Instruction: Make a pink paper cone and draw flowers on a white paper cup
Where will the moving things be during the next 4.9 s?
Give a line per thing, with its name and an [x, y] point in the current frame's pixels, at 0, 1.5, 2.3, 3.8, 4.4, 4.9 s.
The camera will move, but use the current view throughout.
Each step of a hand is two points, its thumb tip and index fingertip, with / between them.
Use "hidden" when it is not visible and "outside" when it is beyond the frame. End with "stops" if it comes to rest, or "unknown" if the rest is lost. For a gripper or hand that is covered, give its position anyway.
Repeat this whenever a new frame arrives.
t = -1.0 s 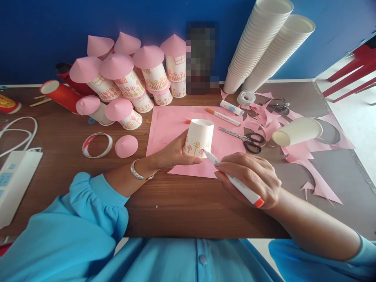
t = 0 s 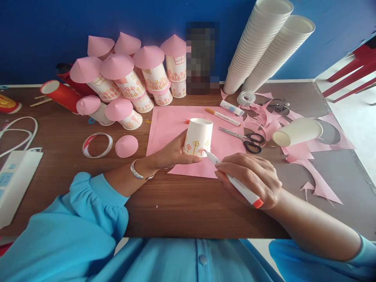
white marker with red end: [234, 180] [236, 135] [241, 156] [234, 188] [234, 186] [234, 184]
left hand: [206, 161]/[209, 138] [200, 158]/[207, 133] [202, 165]/[208, 140] [203, 163]/[208, 144] stops
right hand: [218, 170]/[217, 170] [208, 158]/[227, 129] [223, 167]/[222, 150] [220, 179]/[216, 178] [219, 178]/[215, 175] [220, 175]/[217, 173]

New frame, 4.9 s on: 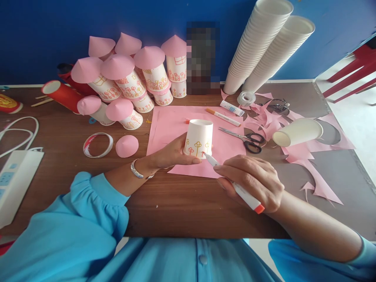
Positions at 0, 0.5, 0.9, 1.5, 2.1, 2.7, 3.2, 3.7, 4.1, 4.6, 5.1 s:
right hand: [220, 175]/[217, 173] [221, 176]/[218, 174] [219, 177]/[216, 174] [217, 179]/[214, 173] [218, 177]/[216, 173] [218, 178]/[215, 173] [219, 176]/[216, 173] [218, 177]/[217, 173] [219, 175]/[217, 173] [217, 176]/[216, 174] [221, 185]/[217, 178]

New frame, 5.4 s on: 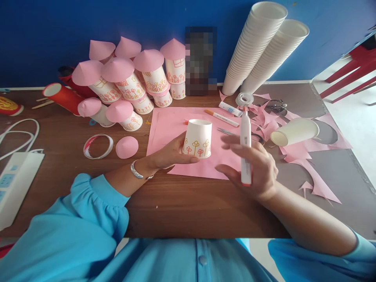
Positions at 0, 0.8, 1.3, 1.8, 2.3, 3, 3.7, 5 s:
white marker with red end: [246, 146] [229, 136] [230, 137] [236, 165] [250, 167] [241, 177] [240, 178] [236, 184]
right hand: [217, 165]/[226, 147] [205, 159]/[217, 135] [205, 160]/[218, 134] [230, 176]/[219, 153] [233, 162]/[232, 158] [219, 169]/[220, 170] [220, 171]/[220, 170] [216, 174]/[215, 174]

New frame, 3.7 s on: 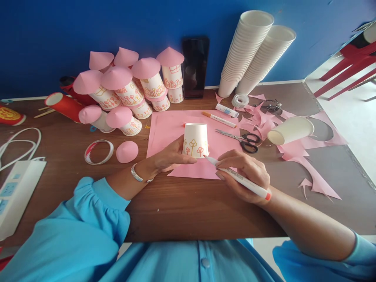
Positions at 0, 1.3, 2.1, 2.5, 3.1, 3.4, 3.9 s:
white paper cup with drawn flowers: [196, 140] [196, 142] [203, 143] [202, 145] [196, 140] stops
white marker with red end: [237, 177] [234, 183] [233, 149] [228, 148] [242, 189] [234, 186] [237, 186]
left hand: [199, 162]/[205, 144] [202, 167]/[202, 143] [198, 159]/[208, 139] [203, 173]/[209, 140] [201, 161]/[204, 139] stops
right hand: [218, 171]/[218, 170] [214, 175]/[213, 174] [206, 165]/[219, 137] [206, 162]/[214, 142] [223, 180]/[216, 170] [217, 176]/[216, 173] [218, 175]/[216, 173]

